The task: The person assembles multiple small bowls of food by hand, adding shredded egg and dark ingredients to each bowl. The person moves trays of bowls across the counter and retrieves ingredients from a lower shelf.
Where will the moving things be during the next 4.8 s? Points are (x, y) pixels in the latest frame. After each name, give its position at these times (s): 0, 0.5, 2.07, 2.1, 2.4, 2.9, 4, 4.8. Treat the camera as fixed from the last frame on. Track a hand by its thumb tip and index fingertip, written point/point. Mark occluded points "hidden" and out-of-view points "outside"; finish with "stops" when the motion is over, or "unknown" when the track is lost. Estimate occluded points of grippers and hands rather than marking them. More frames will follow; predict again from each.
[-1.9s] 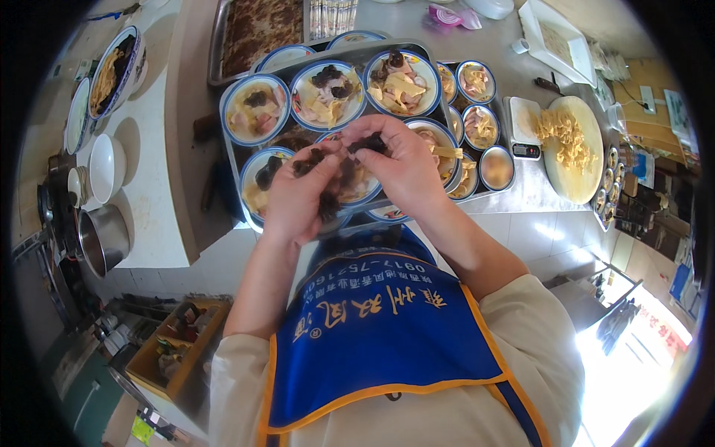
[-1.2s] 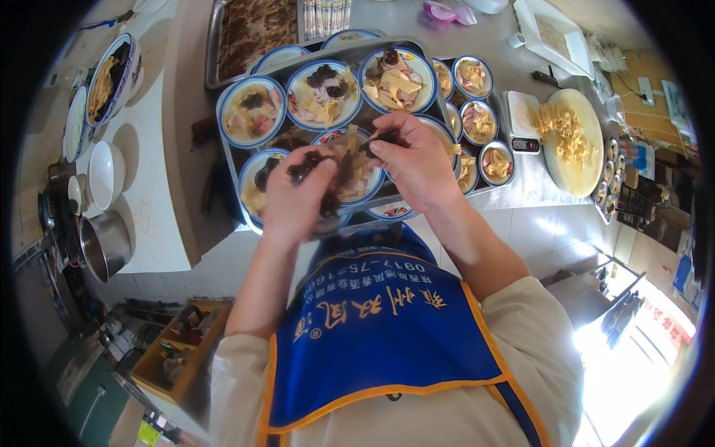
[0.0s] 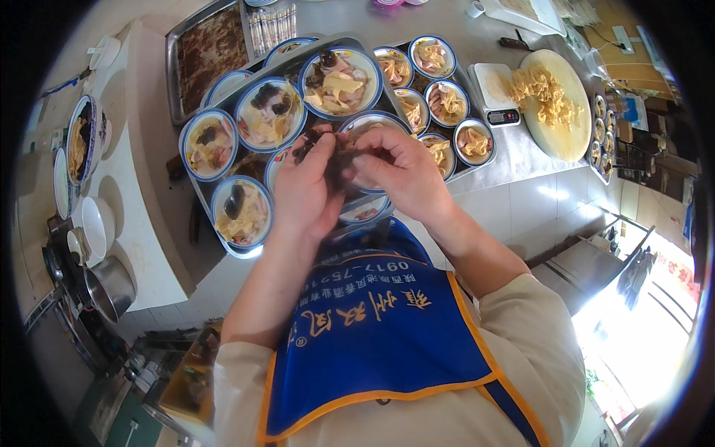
handful of black wood ear fungus: (327, 156) (296, 154) (214, 230) (214, 230) (216, 225) (222, 217) (466, 90) (401, 85)
left hand: (323, 136)/(327, 128) (293, 133)/(296, 127) (201, 222)/(208, 208) (202, 221)/(209, 207) (207, 219)/(215, 208) (230, 213)/(230, 203) (469, 80)/(468, 82) (412, 81)/(408, 79)
right hand: (356, 164)/(353, 152) (394, 147)/(390, 140) (219, 225)/(218, 209) (220, 224)/(219, 208) (222, 224)/(223, 216) (236, 217)/(236, 201) (500, 83)/(499, 75) (449, 71)/(445, 63)

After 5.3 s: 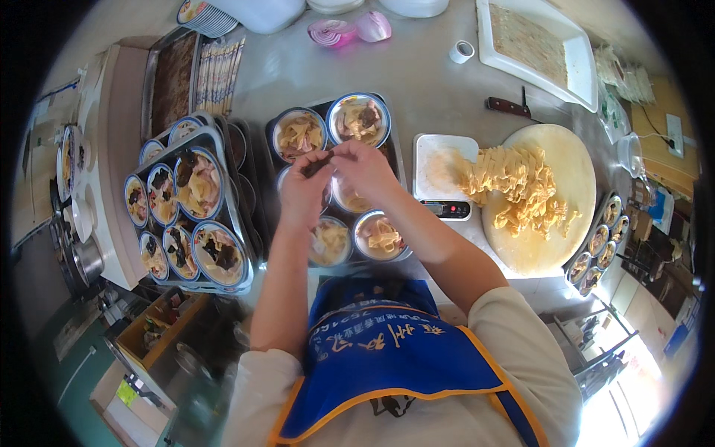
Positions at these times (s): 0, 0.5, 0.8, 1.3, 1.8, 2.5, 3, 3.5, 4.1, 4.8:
handful of black wood ear fungus: (316, 167) (308, 184) (304, 175) (305, 200) (305, 202) (320, 201) (305, 202) (296, 215) (300, 214) (333, 206)
left hand: (329, 166)/(325, 154) (299, 175)/(305, 161) (308, 179)/(309, 167) (299, 188)/(299, 181) (288, 189)/(299, 183) (309, 196)/(316, 186) (309, 201)/(309, 196) (291, 210)/(294, 206) (305, 214)/(308, 208) (344, 210)/(345, 205)
right hand: (334, 159)/(333, 154) (321, 165)/(317, 153) (309, 170)/(311, 159) (306, 136)/(309, 128) (320, 127)/(318, 119) (321, 182)/(320, 178) (309, 188)/(312, 187) (318, 188)/(307, 176) (305, 208)/(303, 201) (385, 183)/(383, 169)

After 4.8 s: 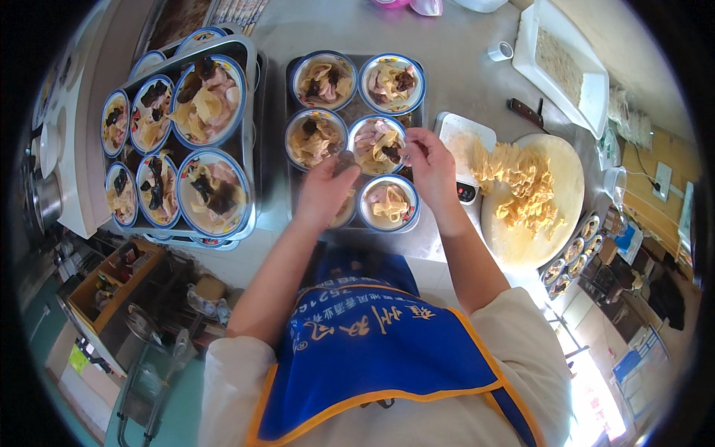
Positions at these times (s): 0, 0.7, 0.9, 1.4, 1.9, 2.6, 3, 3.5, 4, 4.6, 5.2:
handful of black wood ear fungus: (344, 163) (368, 163) (360, 169) (306, 161) (298, 156) (346, 200) (307, 208) (317, 208) (311, 193) (389, 199) (396, 194)
left hand: (356, 170)/(356, 165) (363, 168)/(364, 172) (352, 173)/(353, 173) (321, 155)/(316, 155) (308, 153)/(295, 141) (331, 199)/(333, 194) (298, 190)/(305, 182) (305, 197)/(303, 186) (310, 188)/(308, 179) (372, 204)/(377, 183) (354, 205)/(367, 196)
right hand: (406, 150)/(405, 136) (374, 166)/(370, 165) (366, 175)/(365, 170) (381, 164)/(380, 156) (380, 154)/(379, 137) (347, 203)/(347, 199) (318, 227)/(332, 199) (333, 212)/(335, 205) (379, 206)/(382, 199) (413, 220)/(417, 211) (379, 209)/(371, 197)

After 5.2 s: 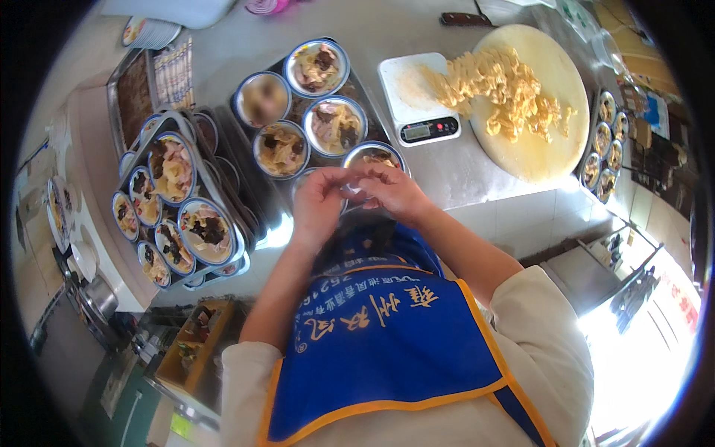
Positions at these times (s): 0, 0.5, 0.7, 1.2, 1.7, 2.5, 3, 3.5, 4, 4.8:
metal tray with six filled bowls: (168, 215) (168, 215) (168, 215) (168, 215) (168, 215) (205, 173) (347, 114) (311, 132) (321, 148) (321, 148)
left hand: (339, 188)/(346, 174) (300, 174)/(300, 169) (292, 157)/(287, 152) (323, 178)/(317, 169) (156, 281)/(149, 282) (128, 211)/(134, 198) (235, 66)/(239, 62) (230, 84)/(229, 75) (287, 120)/(282, 95) (334, 243)/(328, 236)
right hand: (362, 181)/(354, 174) (348, 168)/(342, 163) (348, 165)/(344, 162) (334, 148)/(326, 130) (235, 154)/(235, 146) (347, 190)/(341, 171) (408, 202)/(414, 190) (352, 215)/(353, 212) (433, 204)/(433, 198) (573, 188)/(572, 186)

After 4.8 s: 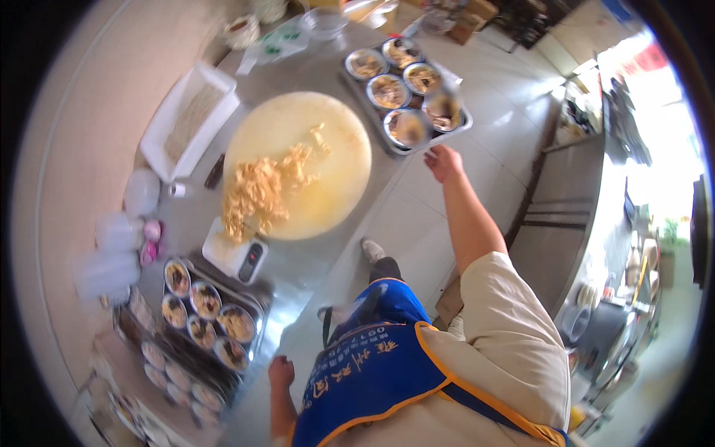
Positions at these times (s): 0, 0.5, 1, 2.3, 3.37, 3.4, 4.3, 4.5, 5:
metal tray with six filled bowls: (208, 315) (208, 315) (208, 315) (208, 315) (208, 315) (208, 315) (262, 351) (278, 360) (321, 397)
metal tray with six filled bowls: (230, 303) (230, 303) (230, 303) (230, 303) (230, 303) (230, 303) (277, 337) (292, 343) (330, 376)
metal tray with six filled bowls: (406, 93) (415, 92) (326, 116) (205, 297) (205, 297) (205, 297) (262, 337) (279, 345) (328, 384)
stainless steel fridge door: hidden hidden hidden (261, 374) (301, 388) (300, 392) (295, 411) stops
left hand: (289, 361)/(285, 358) (317, 361)/(313, 360) (341, 372)/(340, 371) (317, 342)/(303, 339) (331, 382)/(322, 385) (320, 370)/(311, 371) (307, 368)/(305, 360) (326, 377)/(325, 369) (360, 402)/(358, 396)
right hand: (433, 147)/(432, 147) (458, 130)/(451, 125) (410, 154)/(400, 145) (298, 326)/(294, 318) (203, 255)/(212, 269) (202, 255)/(210, 268) (277, 311)/(271, 305) (291, 325)/(281, 315) (343, 375)/(336, 366)

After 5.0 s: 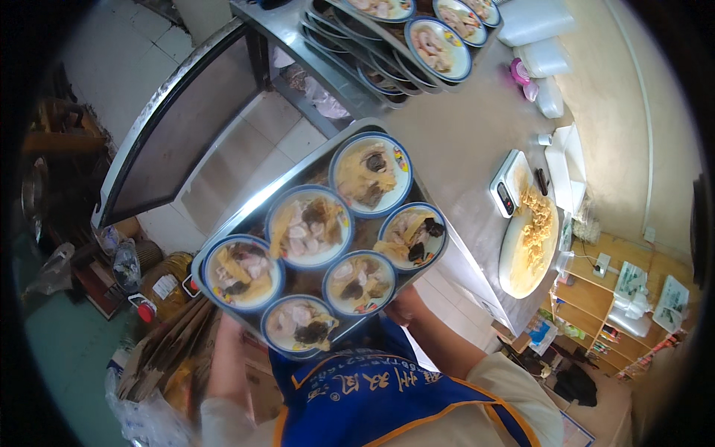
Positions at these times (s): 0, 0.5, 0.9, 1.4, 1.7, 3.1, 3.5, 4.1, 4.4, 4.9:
metal tray with six filled bowls: (318, 240) (272, 230) (301, 183) (330, 155) (338, 139) (430, 94) (435, 87) hidden hidden hidden
metal tray with six filled bowls: (314, 237) (273, 228) (303, 183) (323, 160) (325, 145) (421, 103) (427, 92) hidden hidden hidden
metal tray with six filled bowls: (330, 248) (281, 238) (314, 191) (353, 154) (369, 136) (450, 88) (450, 83) hidden hidden hidden
stainless steel fridge door: (179, 129) (179, 129) (179, 129) (179, 129) (179, 129) (179, 129) (179, 129) (186, 108) (196, 124) (270, 155)
left hand: (248, 274)/(252, 268) (227, 268)/(229, 264) (253, 206)/(254, 201) (287, 152)/(287, 148) (314, 147)/(312, 143) (261, 162)/(258, 150) unknown
right hand: (377, 286)/(368, 266) (325, 247)/(317, 244) (365, 197)/(353, 199) (397, 177)/(385, 176) (399, 180)/(383, 177) (425, 129)/(427, 127) (431, 106)/(429, 103) (343, 187)/(344, 183) (350, 231)/(351, 226) (421, 224)/(421, 216)

